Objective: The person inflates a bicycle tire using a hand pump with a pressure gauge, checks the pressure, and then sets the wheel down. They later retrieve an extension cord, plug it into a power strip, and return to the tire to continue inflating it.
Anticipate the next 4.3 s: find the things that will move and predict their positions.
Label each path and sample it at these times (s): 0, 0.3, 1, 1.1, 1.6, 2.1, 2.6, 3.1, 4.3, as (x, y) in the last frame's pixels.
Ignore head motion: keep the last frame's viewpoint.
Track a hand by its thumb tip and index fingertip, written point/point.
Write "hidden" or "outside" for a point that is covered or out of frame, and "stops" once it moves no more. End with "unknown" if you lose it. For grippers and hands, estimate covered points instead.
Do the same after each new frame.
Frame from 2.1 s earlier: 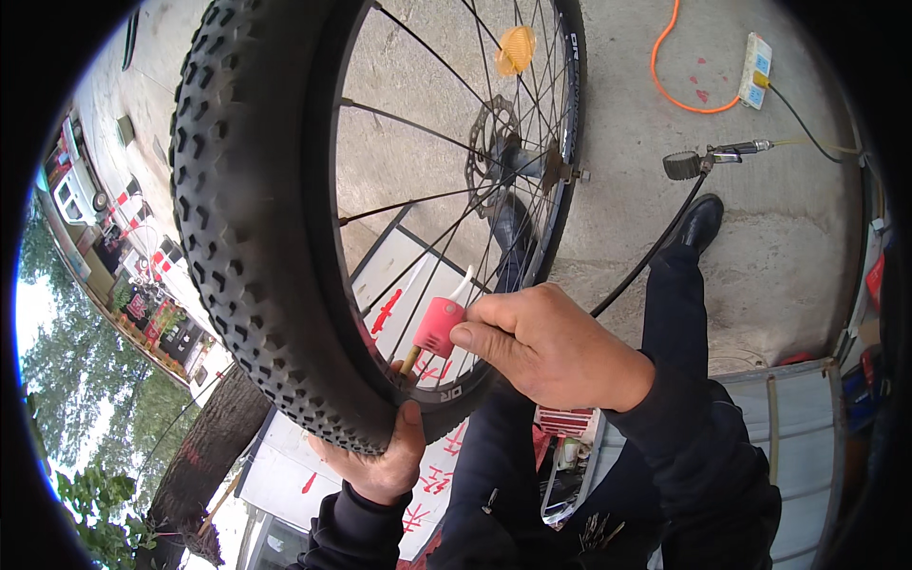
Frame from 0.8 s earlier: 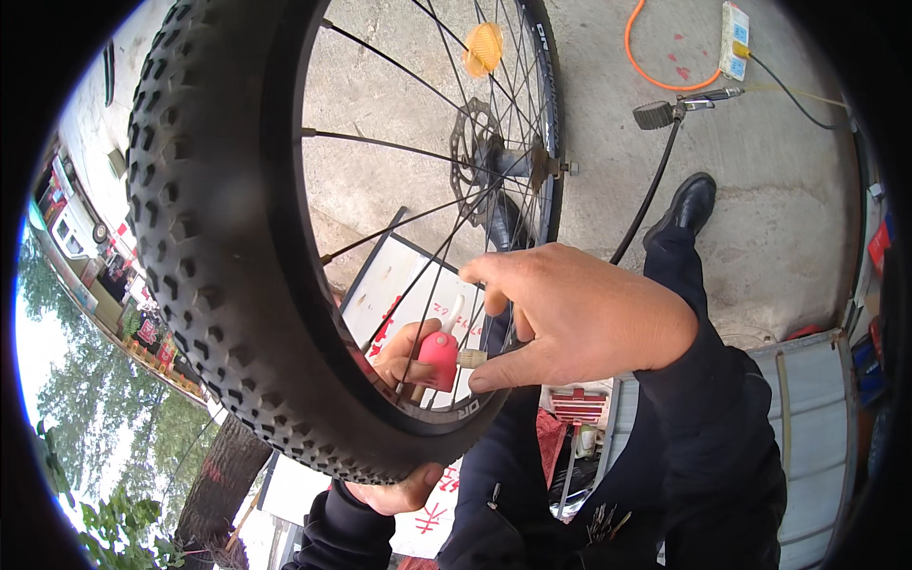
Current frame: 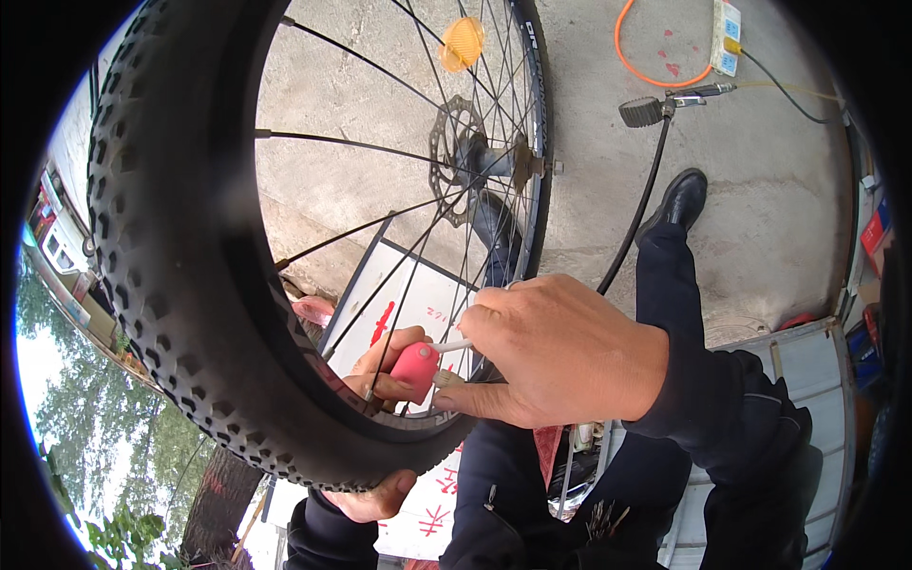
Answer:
bicycle wheel with knobby black tire: (363, 207) (361, 210) (424, 141) (426, 139) (489, 147) (436, 171) (490, 228) (492, 220) (499, 205)
tire inflator with pressure gauge, hose and red nozzle: (667, 107) (676, 117) (659, 88) (655, 97) (704, 186) (653, 147) (737, 186) (810, 92) (707, 184)
left hand: (416, 482)/(408, 378) (417, 486)/(403, 384) (431, 481)/(400, 391) (426, 471)/(406, 389) (488, 513)/(417, 372) (407, 439)/(388, 384) (457, 460)/(425, 353) (405, 389)/(364, 388) (416, 444)/(379, 461)
right hand: (455, 401)/(503, 349) (453, 402)/(500, 370) (695, 108)/(690, 74) (690, 93)/(680, 69) (742, 175)/(735, 161) (713, 142)/(711, 136) (762, 207)/(763, 232) (834, 176)/(807, 150) (735, 183)/(729, 137)

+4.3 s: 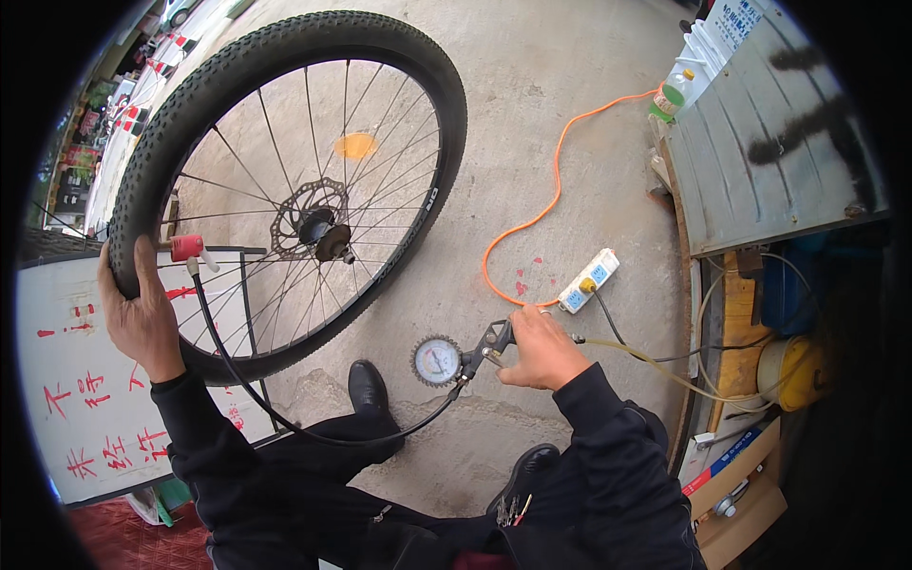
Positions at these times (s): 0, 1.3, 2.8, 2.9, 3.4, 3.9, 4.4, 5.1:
tire inflator with pressure gauge, hose and red nozzle: (473, 356) (486, 331) (483, 349) stops
right hand: (504, 368)/(519, 327) (517, 348)/(541, 324) (511, 364)/(531, 326) (512, 363)/(531, 325) (512, 362)/(528, 325) (510, 361)/(527, 326) stops

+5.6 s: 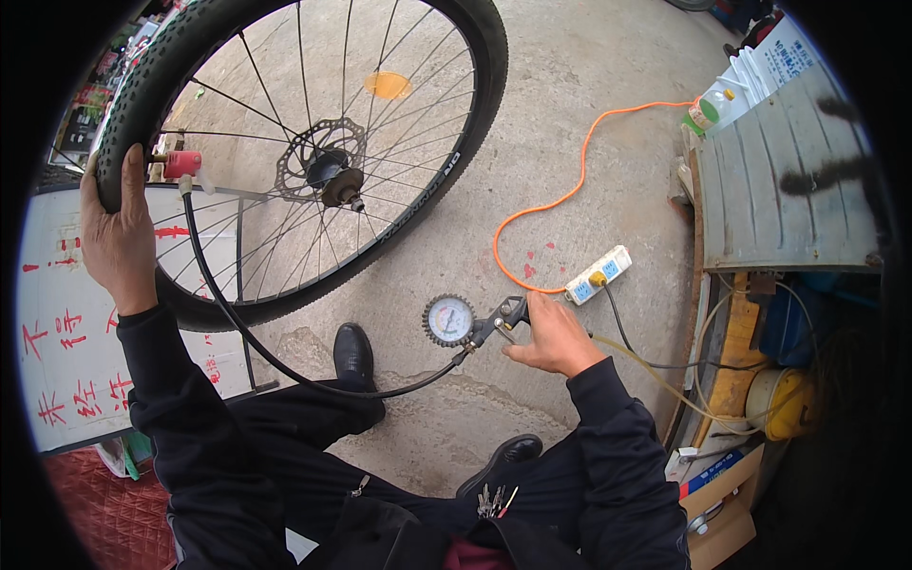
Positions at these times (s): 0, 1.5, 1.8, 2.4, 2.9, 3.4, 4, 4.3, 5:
bicycle wheel with knobby black tire: (314, 157) (309, 144) (309, 144) (311, 149) (313, 150) (312, 151) (282, 140) (258, 115) (219, 193)
tire inflator with pressure gauge, hose and red nozzle: (480, 329) (479, 328) (480, 329) (480, 328) (480, 328) (480, 329) (495, 322) (464, 298) (327, 244)
left hand: (138, 151)/(109, 153) (135, 156)/(105, 158) (135, 156)/(106, 158) (135, 152)/(104, 159) (137, 153)/(104, 159) (136, 154)/(106, 158) (146, 184)/(147, 154) (151, 206)/(163, 168) (134, 329)/(151, 261)
right hand: (513, 348)/(531, 314) (508, 350)/(529, 315) (510, 348)/(530, 317) (505, 351)/(529, 316) (510, 346)/(530, 313) (505, 352)/(532, 315) (504, 355)/(524, 345) (454, 308)/(471, 300) (230, 301)/(207, 251)

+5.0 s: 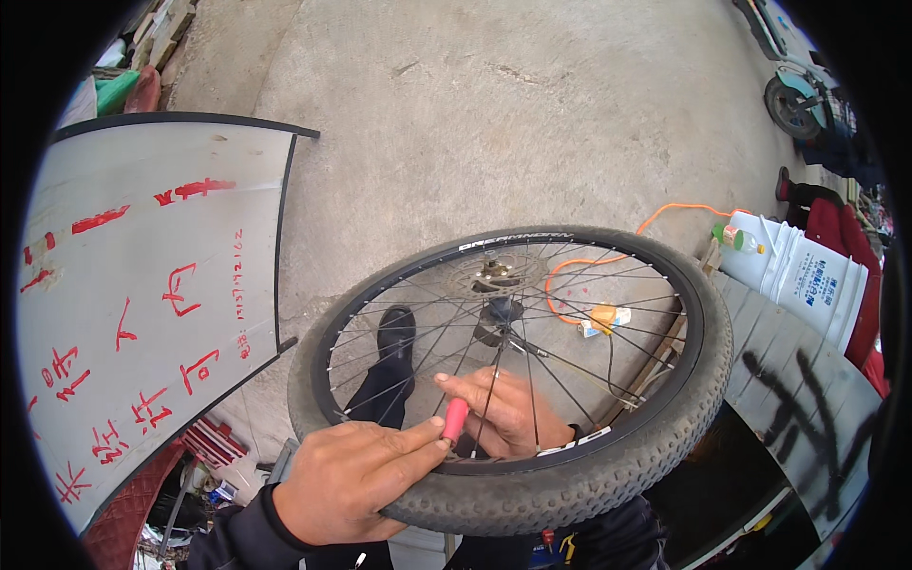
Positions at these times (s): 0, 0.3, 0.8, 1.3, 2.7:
bicycle wheel with knobby black tire: (506, 356) (493, 338) (502, 336) (504, 333) (605, 210)
tire inflator with pressure gauge, hose and red nozzle: (510, 339) (511, 335) (540, 293) (517, 324) (657, 368)
left hand: (424, 500)/(443, 445) (387, 482)/(417, 414) (328, 480)/(391, 386) (315, 495)/(372, 394) (587, 285)/(552, 321)
right hand: (463, 417)/(442, 376) (441, 398)/(420, 348) (415, 395)/(394, 343) (466, 354)/(460, 334) (569, 365)/(523, 362)

